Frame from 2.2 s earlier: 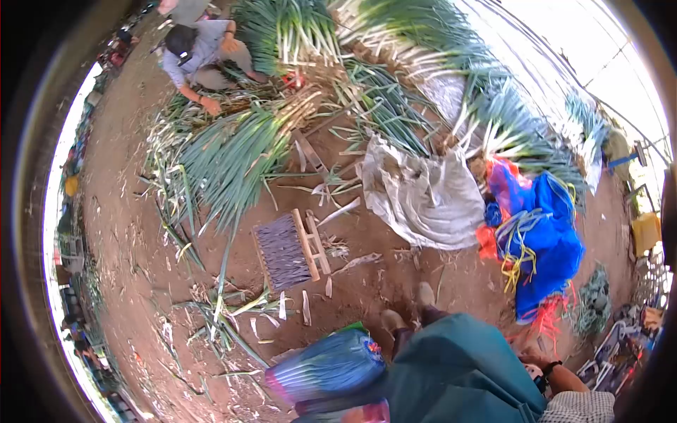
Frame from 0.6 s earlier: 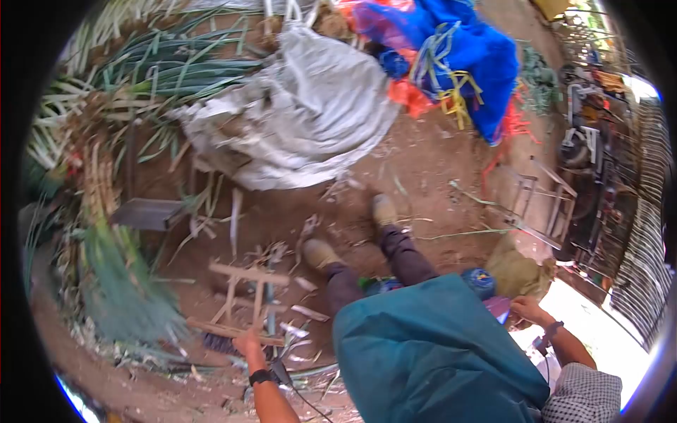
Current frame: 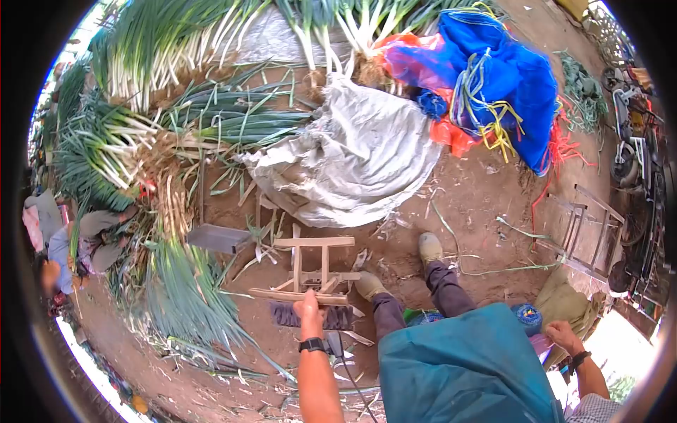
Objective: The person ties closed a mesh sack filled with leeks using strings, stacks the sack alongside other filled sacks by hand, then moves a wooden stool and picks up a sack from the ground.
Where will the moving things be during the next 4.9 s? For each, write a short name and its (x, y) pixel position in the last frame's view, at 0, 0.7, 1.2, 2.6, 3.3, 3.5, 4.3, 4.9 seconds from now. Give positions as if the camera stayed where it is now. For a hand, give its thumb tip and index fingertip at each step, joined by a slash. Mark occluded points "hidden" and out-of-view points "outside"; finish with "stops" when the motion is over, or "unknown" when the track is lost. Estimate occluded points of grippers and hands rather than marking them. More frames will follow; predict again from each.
white woven sack: (346, 161) (346, 161) (346, 161) (482, 179) (483, 146) stops
left hand: (312, 291)/(312, 294) (316, 290)/(316, 294) (323, 283)/(321, 284) (511, 221)/(513, 224) (270, 249)/(276, 257) (246, 284)/(253, 291) (251, 269)/(262, 279) (163, 238)/(170, 240)
right hand: (548, 329)/(546, 335) (560, 321)/(558, 327) (537, 299)/(536, 307) (521, 238)/(521, 227) (521, 195)/(516, 196) (495, 202)/(492, 205) (474, 85)/(472, 95) (432, 98)/(434, 112)

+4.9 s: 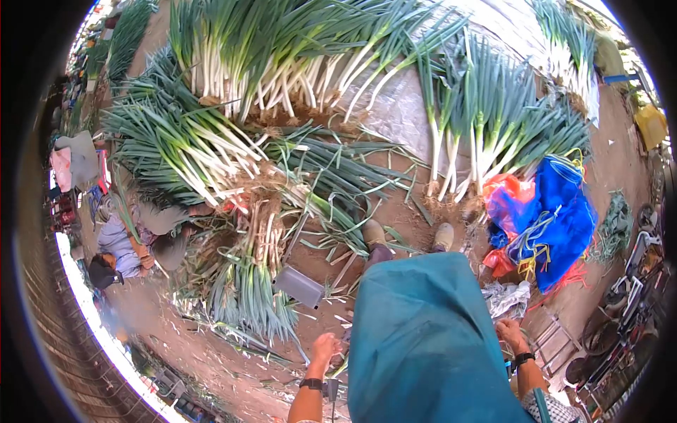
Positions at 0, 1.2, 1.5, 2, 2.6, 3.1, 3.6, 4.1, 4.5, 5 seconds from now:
left hand: (334, 339)/(337, 338) (297, 290)/(302, 289) (313, 288)/(319, 288) (323, 290)/(329, 299) (264, 256)/(274, 259) (305, 280)/(313, 285) (274, 283)/(281, 290) (229, 275)/(235, 283) (205, 235)/(208, 239) (213, 143)/(215, 151)
right hand: (497, 323)/(494, 327) (499, 291)/(496, 297) (514, 259)/(509, 264) (512, 217)/(510, 224) (493, 168)/(494, 175) (459, 87)/(460, 94) (459, 114)/(464, 125) (390, 115)/(399, 122) (517, 230)/(516, 240) (375, 349)/(371, 352)

